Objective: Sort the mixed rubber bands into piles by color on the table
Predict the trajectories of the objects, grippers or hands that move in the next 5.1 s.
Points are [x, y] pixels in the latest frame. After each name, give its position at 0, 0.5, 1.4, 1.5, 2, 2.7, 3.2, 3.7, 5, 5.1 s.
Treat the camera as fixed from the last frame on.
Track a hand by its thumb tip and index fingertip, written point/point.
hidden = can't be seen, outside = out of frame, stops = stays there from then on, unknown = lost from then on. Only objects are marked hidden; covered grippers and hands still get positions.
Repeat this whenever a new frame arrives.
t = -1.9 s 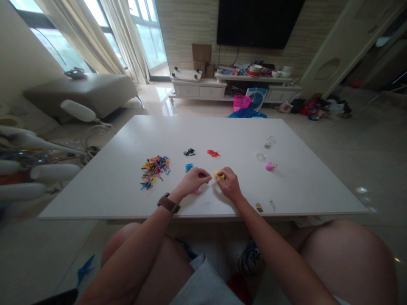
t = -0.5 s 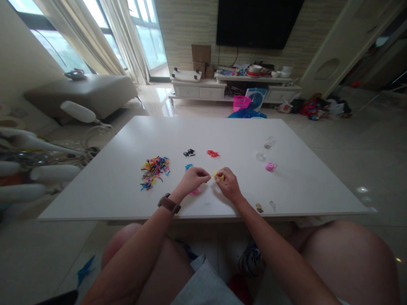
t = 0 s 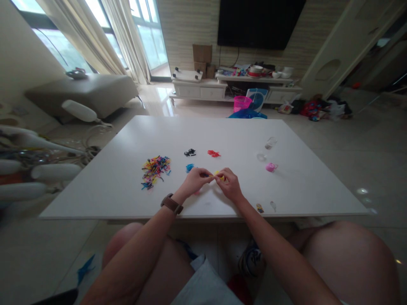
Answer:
left hand: [217, 178]/[214, 179] [216, 178]/[215, 179] [213, 178]/[213, 180] [213, 178]/[213, 179] [203, 169]/[204, 165] [214, 182]/[215, 174] [188, 158]/[192, 158] [192, 164]/[195, 158] [205, 176]/[205, 170] [201, 171]/[200, 166]
right hand: [216, 177]/[216, 180] [218, 176]/[218, 180] [219, 176]/[218, 179] [221, 175]/[220, 177] [225, 174]/[225, 176] [212, 182]/[208, 181] [202, 186]/[201, 188] [202, 183]/[199, 182] [209, 175]/[208, 175] [209, 175]/[208, 174]

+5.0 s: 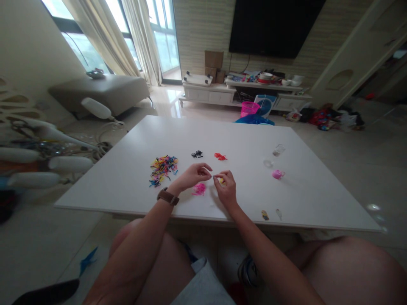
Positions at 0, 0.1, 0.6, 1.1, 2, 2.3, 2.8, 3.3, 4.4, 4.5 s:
left hand: [212, 178]/[212, 172] [208, 173]/[207, 168] [199, 169]/[199, 165] [169, 158]/[170, 157] [172, 170]/[173, 170] [171, 168]/[172, 167] stops

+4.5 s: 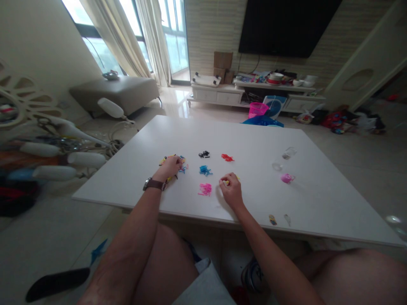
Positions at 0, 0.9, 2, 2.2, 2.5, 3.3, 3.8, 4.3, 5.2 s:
blue rubber band: hidden hidden [215, 181] [216, 181] [217, 180] [215, 178] [201, 168] hidden hidden
left hand: [181, 166]/[182, 166] [184, 169]/[185, 169] [212, 180]/[215, 181] [209, 178]/[212, 178] [208, 175]/[214, 178] [211, 177]/[211, 179] [200, 168]/[201, 170] [217, 181]/[213, 173] [212, 173]/[209, 171]
right hand: [221, 181]/[221, 183] [221, 181]/[220, 183] [218, 181]/[217, 182] [220, 180]/[219, 181] [221, 180]/[220, 181] [220, 180]/[219, 179] [222, 179]/[221, 182] [221, 179]/[219, 175] [212, 189]/[210, 191]

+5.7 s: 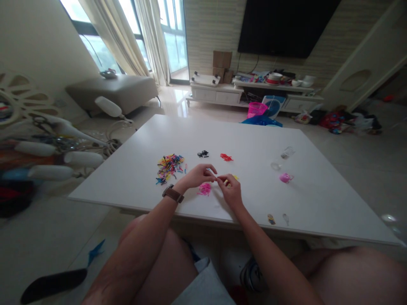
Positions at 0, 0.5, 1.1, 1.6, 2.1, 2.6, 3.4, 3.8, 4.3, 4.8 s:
red rubber band: [216, 178] [217, 178] [217, 178] [228, 158] hidden hidden hidden hidden hidden hidden
left hand: [217, 180]/[216, 176] [216, 180]/[215, 175] [216, 181]/[217, 174] [183, 152]/[182, 150] [171, 168]/[174, 167] [173, 169]/[174, 171] [199, 168]/[198, 164] stops
right hand: [218, 179]/[217, 180] [220, 178]/[219, 181] [220, 179]/[219, 182] [230, 154]/[231, 157] [219, 154]/[219, 154] [208, 164]/[205, 163] [199, 167]/[199, 164] stops

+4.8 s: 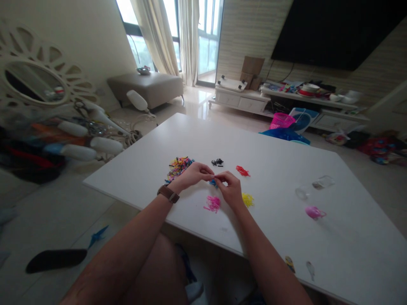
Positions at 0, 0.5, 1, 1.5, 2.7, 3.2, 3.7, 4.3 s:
pink rubber band: [214, 179] [212, 192] [210, 201] hidden hidden hidden hidden hidden
left hand: [215, 178]/[214, 177] [214, 170]/[210, 169] [216, 173]/[213, 173] [208, 183]/[207, 184] [212, 184]/[212, 186] [212, 186]/[212, 187] [209, 177]/[209, 176] [214, 180]/[215, 180]
right hand: [216, 178]/[213, 179] [216, 190]/[214, 191] [214, 199]/[211, 201] [214, 187]/[216, 190] [214, 184]/[215, 185] [216, 182]/[217, 183] [212, 200]/[210, 200] [215, 181]/[215, 182]

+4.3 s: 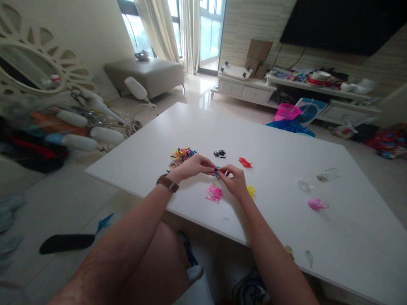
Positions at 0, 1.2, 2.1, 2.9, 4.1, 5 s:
black rubber band: [216, 171] [213, 155] [222, 156] hidden hidden hidden
left hand: [216, 172]/[218, 171] [216, 159]/[214, 153] [192, 148]/[194, 147] [191, 169]/[195, 169] [220, 170]/[219, 169] [216, 165]/[217, 165]
right hand: [217, 172]/[217, 173] [213, 154]/[212, 155] [224, 155]/[224, 155] [229, 169]/[226, 166] [221, 169]/[220, 171] [227, 168]/[227, 171]

